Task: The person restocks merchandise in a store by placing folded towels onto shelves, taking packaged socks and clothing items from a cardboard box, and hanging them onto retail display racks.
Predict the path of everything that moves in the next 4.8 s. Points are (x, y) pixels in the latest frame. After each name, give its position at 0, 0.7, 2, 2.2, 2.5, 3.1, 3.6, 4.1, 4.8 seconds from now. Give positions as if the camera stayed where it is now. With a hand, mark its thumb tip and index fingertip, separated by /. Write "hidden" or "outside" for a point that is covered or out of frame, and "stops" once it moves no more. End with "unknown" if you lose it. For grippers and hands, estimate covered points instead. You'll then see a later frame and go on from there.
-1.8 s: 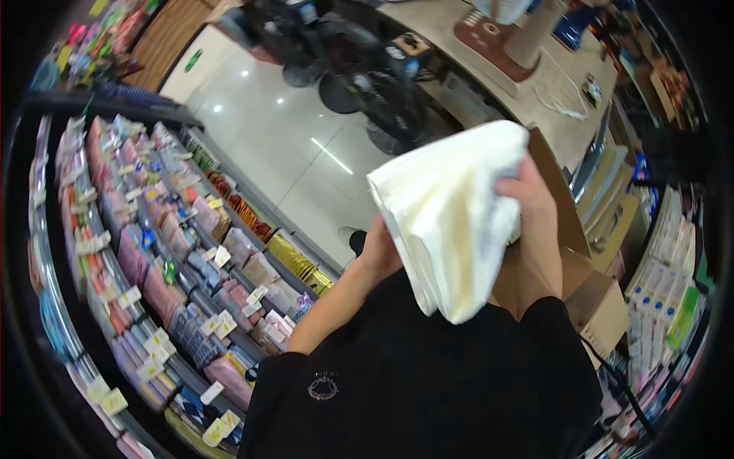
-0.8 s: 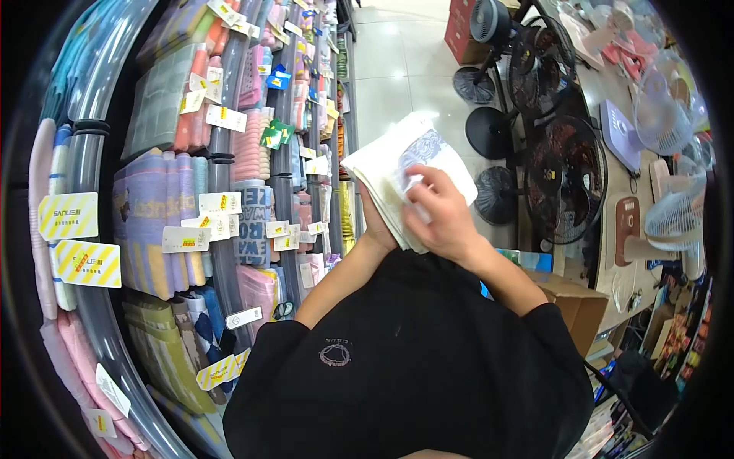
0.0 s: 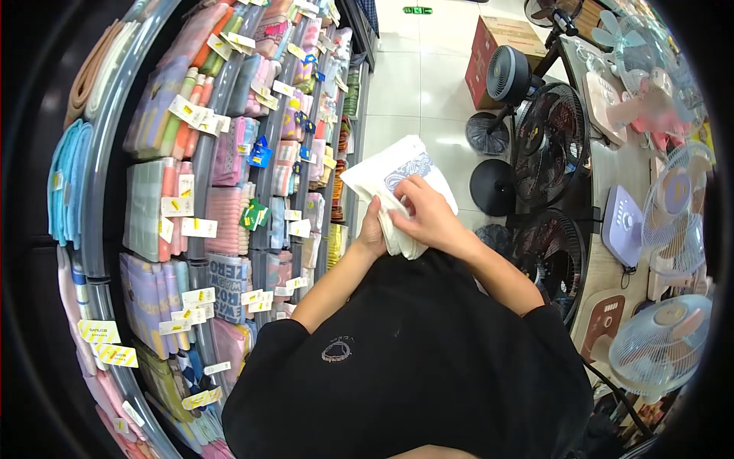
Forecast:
white folded towels with blue paisley band: (399, 190) (372, 118) (325, 74) (329, 46) (333, 39) (331, 35) (285, 8) (178, 14) (70, 57)
left hand: (371, 192)/(404, 183) (330, 149)/(341, 140) (303, 91)/(300, 91) (322, 51)/(320, 48) (341, 34)/(331, 43) (308, 31)/(302, 35) (265, 9)/(243, 15) outside/(146, 2) unknown
right hand: (396, 212)/(399, 197) (416, 73)/(417, 72) (330, 40)/(334, 37) (331, 40)/(329, 31) (356, 49)/(341, 35) (350, 22)/(335, 23) outside outside unknown

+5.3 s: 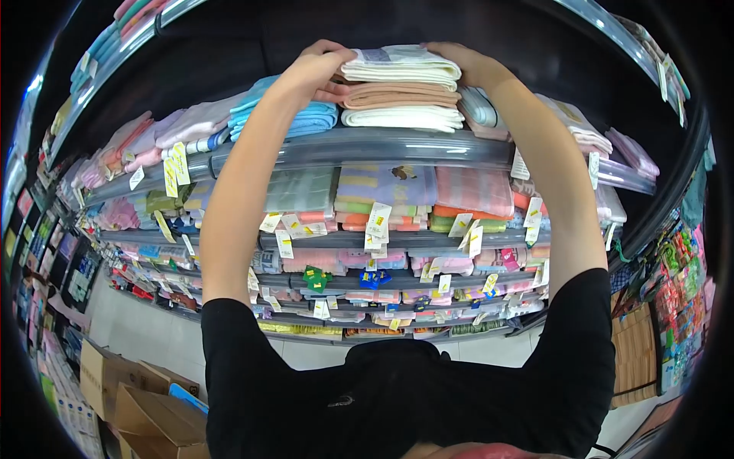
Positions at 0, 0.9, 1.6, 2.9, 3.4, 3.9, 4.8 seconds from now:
left hand: (355, 51)/(349, 56) (352, 323)/(346, 332) (212, 378)/(136, 302) unknown
right hand: (421, 44)/(419, 55) (407, 309)/(408, 295) (411, 370)/(413, 365) unknown

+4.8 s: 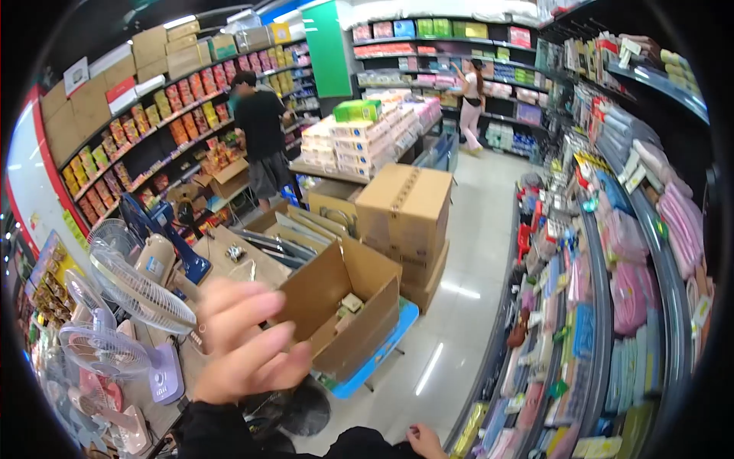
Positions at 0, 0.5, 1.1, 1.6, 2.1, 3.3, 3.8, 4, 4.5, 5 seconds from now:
packaged black socks with cream label: (344, 320) (344, 320) (344, 320) (344, 320) (367, 313) (329, 293) (364, 240) (379, 227) (471, 213) (508, 204)

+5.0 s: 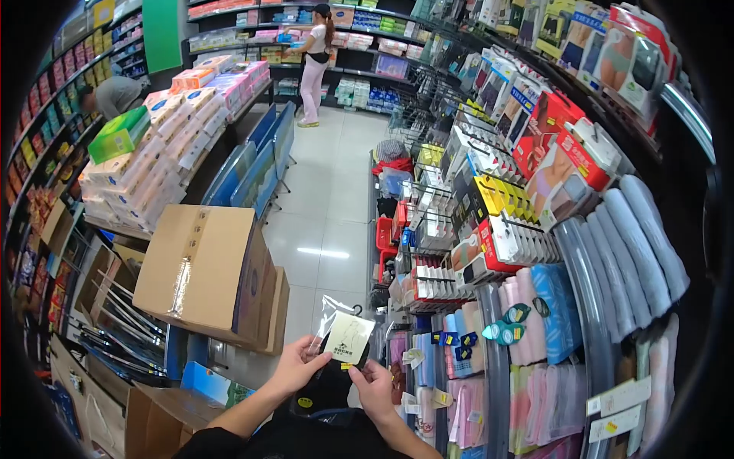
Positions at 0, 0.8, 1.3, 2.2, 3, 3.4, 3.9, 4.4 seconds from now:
packaged black socks with cream label: (333, 361) (309, 189) (326, 138) (338, 87) (369, 82) (380, 85) (384, 82) (389, 83)
left hand: (328, 355)/(327, 346) (303, 189)/(304, 187) (323, 135)/(322, 136) (334, 91)/(334, 92) (361, 85)/(360, 86) (373, 88)/(374, 89) stops
right hand: (350, 369)/(348, 365) (315, 193)/(322, 201) (334, 141)/(336, 146) (354, 82)/(354, 84) (381, 81)/(382, 82) (388, 86)/(388, 86) (392, 82)/(392, 83) (399, 82)/(399, 83)

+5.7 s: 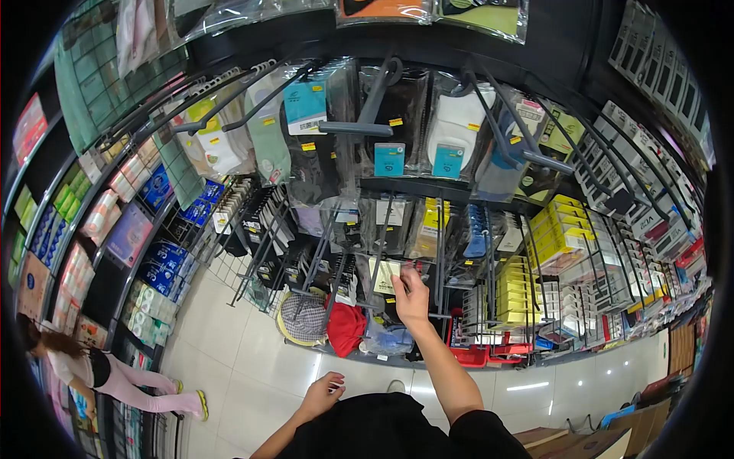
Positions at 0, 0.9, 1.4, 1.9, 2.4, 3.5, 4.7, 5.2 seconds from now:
packaged black socks with cream label: (384, 287) (376, 263) (379, 237) (380, 232) (383, 229) hidden hidden hidden
left hand: (344, 389)/(341, 379) (343, 396)/(340, 387) (338, 402)/(334, 394) (324, 402)/(325, 395) (311, 408)/(315, 401) (464, 450)/(464, 445) (591, 416)/(590, 414) (620, 392)/(620, 391)
right hand: (395, 278)/(398, 274) (389, 257)/(391, 257) (393, 226)/(394, 226) (392, 216)/(393, 220) (393, 307)/(403, 297) (468, 451)/(469, 448) (592, 417)/(589, 418) (624, 394)/(621, 395)

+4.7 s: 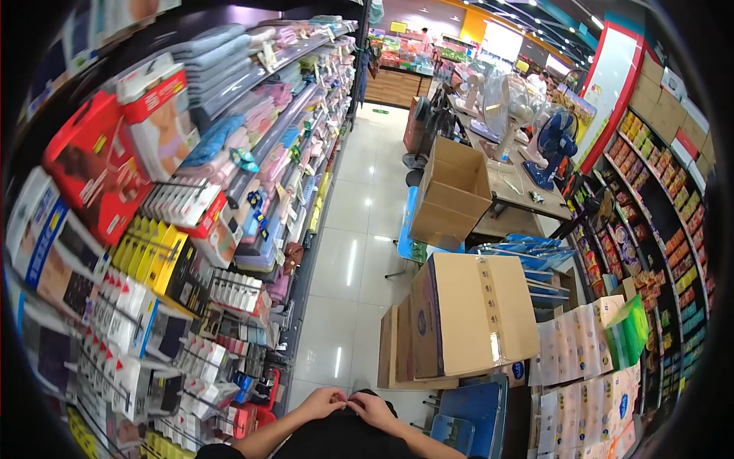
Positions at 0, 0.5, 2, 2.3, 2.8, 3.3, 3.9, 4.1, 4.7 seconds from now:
orange and gray checked folded towel: hidden hidden (438, 203) (438, 203) (434, 217) (430, 223) (442, 206) (458, 177) (425, 131)
left hand: (346, 404)/(345, 401) (346, 307)/(344, 306) (430, 178)/(436, 176) (430, 179)/(435, 178) (429, 174)/(429, 176) (423, 177)/(420, 178) (413, 170)/(412, 172) (416, 156)/(417, 157) (403, 111)/(418, 118)
right hand: (349, 404)/(351, 401) (353, 304)/(353, 305) (446, 165)/(447, 163) (460, 154)/(465, 154) (440, 217)/(453, 221) (437, 221)/(441, 229) (446, 205)/(451, 207) (457, 179)/(464, 179) (434, 132)/(440, 135)

